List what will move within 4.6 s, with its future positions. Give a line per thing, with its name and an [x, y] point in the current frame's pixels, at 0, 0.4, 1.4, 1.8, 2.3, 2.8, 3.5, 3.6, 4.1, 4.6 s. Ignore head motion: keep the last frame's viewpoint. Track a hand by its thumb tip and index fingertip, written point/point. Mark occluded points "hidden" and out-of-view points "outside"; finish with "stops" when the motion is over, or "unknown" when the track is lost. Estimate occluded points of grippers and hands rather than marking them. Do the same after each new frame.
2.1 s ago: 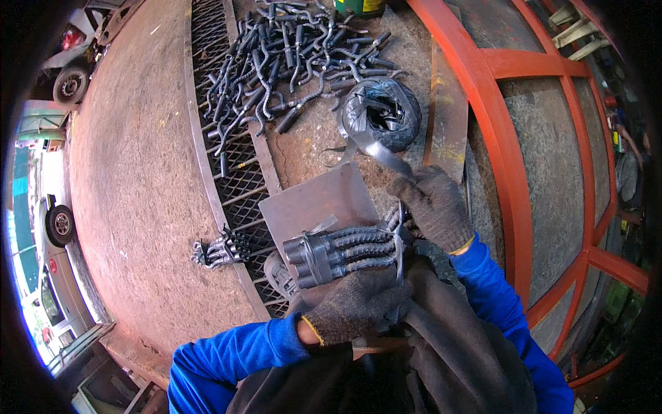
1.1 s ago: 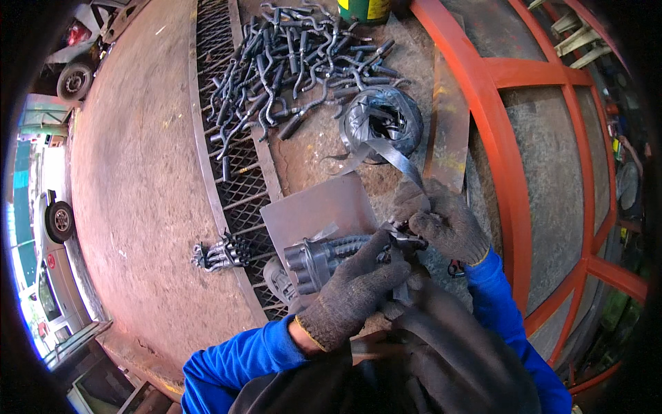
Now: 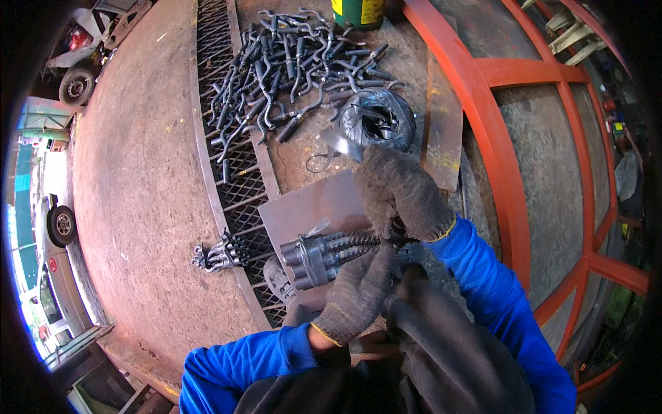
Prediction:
gray plastic tying strip: [381, 191] [376, 187] [392, 193] [407, 204] [409, 197] [415, 217] [433, 272] [429, 273] [421, 266] [412, 271]
left hand: [384, 260]/[392, 263] [389, 272]/[392, 252] [387, 303]/[386, 281] [383, 285]/[382, 266] [399, 293]/[402, 277] [406, 293]/[407, 282] [385, 295]/[387, 273] [379, 277]/[380, 254] [367, 221]/[356, 219] [362, 223]/[349, 217]
right hand: [375, 191]/[359, 170] [392, 143]/[389, 182] [387, 144]/[386, 168] [391, 163]/[400, 155] [413, 214]/[410, 239] [401, 149]/[399, 190] [499, 246]/[464, 275] [489, 246]/[460, 287] [487, 253]/[472, 285] [465, 261]/[460, 295]

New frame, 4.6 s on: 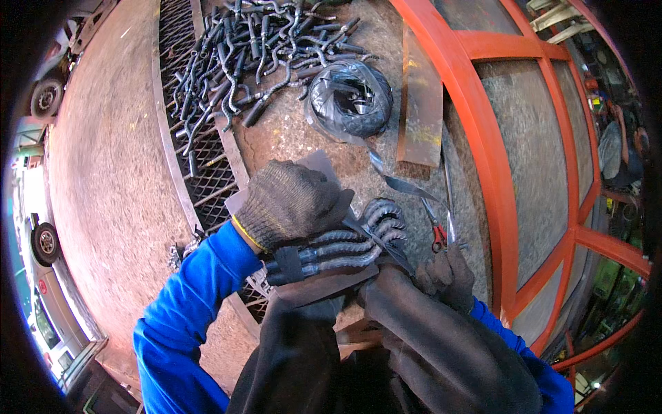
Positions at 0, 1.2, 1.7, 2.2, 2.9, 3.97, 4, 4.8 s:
bundle of bent metal rods: [333, 249] [333, 249] [333, 249] [333, 249] [333, 249] [333, 249] [333, 249] [363, 243]
gray plastic tying strip: [398, 257] [383, 250] [372, 194] [405, 255] [344, 202] [359, 234] [360, 232] [349, 216]
left hand: [340, 208]/[326, 203] [345, 219]/[326, 203] [361, 199]/[363, 197] [361, 160]/[362, 180] [346, 121]/[328, 122] [325, 110]/[320, 124] [326, 110]/[322, 125] [336, 114]/[330, 138]
right hand: [454, 242]/[451, 278] [426, 231]/[413, 231] [399, 263]/[402, 253] [424, 270]/[417, 265] [381, 245]/[370, 243] [367, 264]/[362, 262] [366, 263]/[361, 260] [382, 196]/[384, 202]

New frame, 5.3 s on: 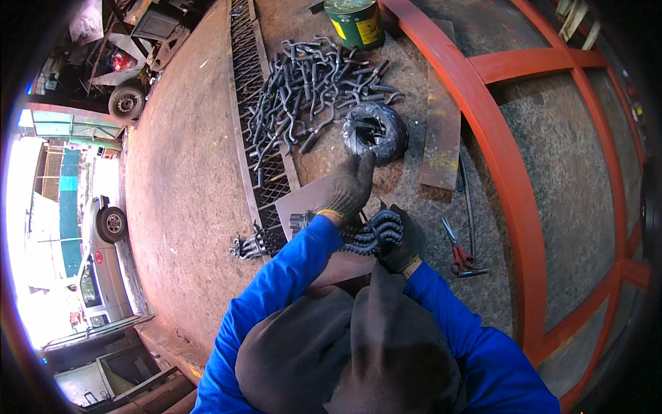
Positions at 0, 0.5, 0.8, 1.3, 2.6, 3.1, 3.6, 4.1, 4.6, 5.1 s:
bundle of bent metal rods: [354, 237] [362, 236] [346, 232] [347, 229] [341, 223] [344, 223] [353, 225] [357, 227] [357, 224] [342, 231]
gray plastic tying strip: [366, 223] [345, 200] [380, 202] [395, 190] [352, 188] [389, 216] [386, 230] [380, 228] [397, 226] [414, 245]
left hand: [372, 157]/[361, 164] [369, 256]/[354, 226] [390, 238]/[368, 217] [394, 237]/[375, 208] [372, 209]/[360, 197] [371, 201]/[368, 190] [374, 202]/[365, 200] [364, 184]/[359, 183] [377, 225]/[354, 185] [379, 234]/[364, 202]
right hand: [389, 209]/[392, 222] [398, 205]/[400, 218] [393, 207]/[396, 216] [387, 210]/[383, 218] [331, 191]/[344, 170] [389, 247]/[411, 235] [386, 258]/[402, 260] [388, 263]/[394, 260] [408, 243]/[413, 247] [430, 263]/[423, 283]

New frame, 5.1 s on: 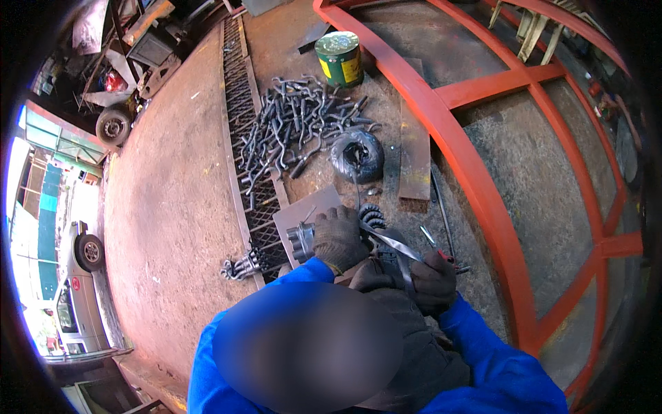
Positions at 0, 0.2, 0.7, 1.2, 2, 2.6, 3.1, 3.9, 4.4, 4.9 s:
bundle of bent metal rods: [336, 234] [332, 234] [333, 231] [330, 228] [332, 226] [336, 236] [338, 231] [337, 224] stops
gray plastic tying strip: [398, 246] [391, 222] [390, 237] [376, 237] [367, 229] [367, 201] [355, 201] [363, 197] [385, 235] [392, 212]
left hand: [366, 242]/[350, 215] [366, 239]/[348, 218] [365, 237]/[347, 216] [359, 235]/[341, 209] [363, 238]/[346, 213] [372, 237]/[357, 213] [356, 216]/[353, 213] [372, 229]/[359, 207] [375, 228]/[362, 210] [369, 227]/[353, 209]
right hand: [415, 260]/[411, 279] [450, 212]/[430, 218] [404, 245]/[404, 228] [405, 288]/[401, 278] [410, 300]/[406, 292] [381, 245]/[373, 239] [356, 207]/[362, 204] [379, 224]/[383, 221] [409, 191]/[396, 165] [411, 211]/[412, 184]

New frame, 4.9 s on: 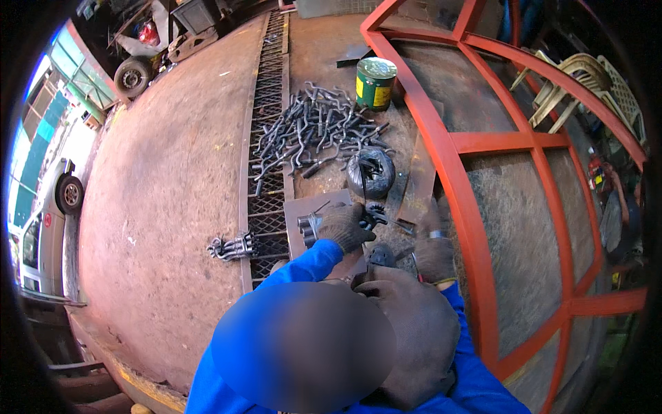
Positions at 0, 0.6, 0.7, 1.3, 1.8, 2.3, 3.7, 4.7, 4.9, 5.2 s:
bundle of bent metal rods: [341, 225] [343, 228] [340, 230] [340, 226] [340, 226] [340, 238] [336, 228] [338, 227] [335, 228] [327, 230]
gray plastic tying strip: [398, 228] [373, 231] [371, 230] [375, 241] [362, 228] [359, 212] [364, 191] [367, 193] [365, 193] [359, 192]
red-handled scissors: [425, 268] [425, 268] [425, 268] [425, 268] [425, 268] hidden [422, 277] [429, 250] [398, 249] [385, 214]
left hand: [373, 238]/[361, 218] [372, 241]/[354, 215] [370, 240]/[351, 216] [370, 244]/[353, 222] [377, 239]/[350, 227] [368, 261]/[357, 237] [367, 206]/[365, 206] [377, 203]/[375, 210] [369, 204]/[364, 210] [369, 214]/[362, 212]
right hand: [418, 228]/[423, 206] [407, 296]/[406, 295] [412, 311]/[412, 310] [398, 308]/[397, 305] [360, 246]/[357, 243] [346, 176]/[349, 197] [424, 292]/[430, 292] [418, 273]/[414, 264] [397, 275]/[393, 266] [396, 234]/[383, 230]

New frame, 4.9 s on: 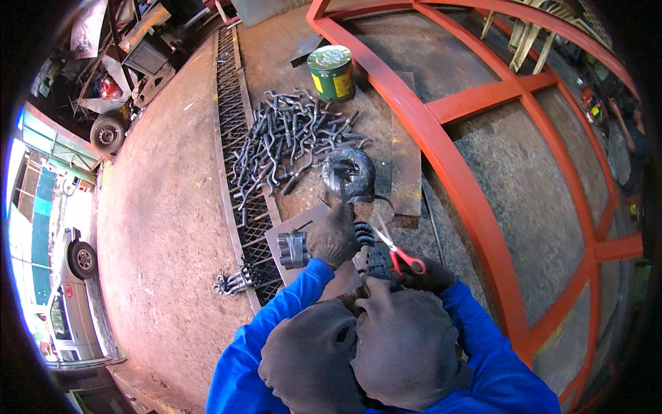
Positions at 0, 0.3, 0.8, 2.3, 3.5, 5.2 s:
bundle of bent metal rods: [323, 243] [317, 245] [325, 244] [312, 253] [308, 253] [304, 256]
gray plastic tying strip: [344, 199] [340, 197] [349, 197] [340, 244] [335, 245] [332, 246]
red-handled scissors: [394, 248] [369, 218] [378, 214] hidden hidden hidden
left hand: [351, 210]/[349, 216] [355, 218]/[349, 216] [361, 219]/[355, 213] [315, 242]/[322, 240] [315, 236]/[306, 234] [328, 259]/[325, 243]
right hand: [400, 274]/[395, 264] [387, 234]/[374, 231] [385, 232]/[379, 228] [338, 250]/[335, 243] [333, 251]/[335, 244] [334, 243]/[335, 239]

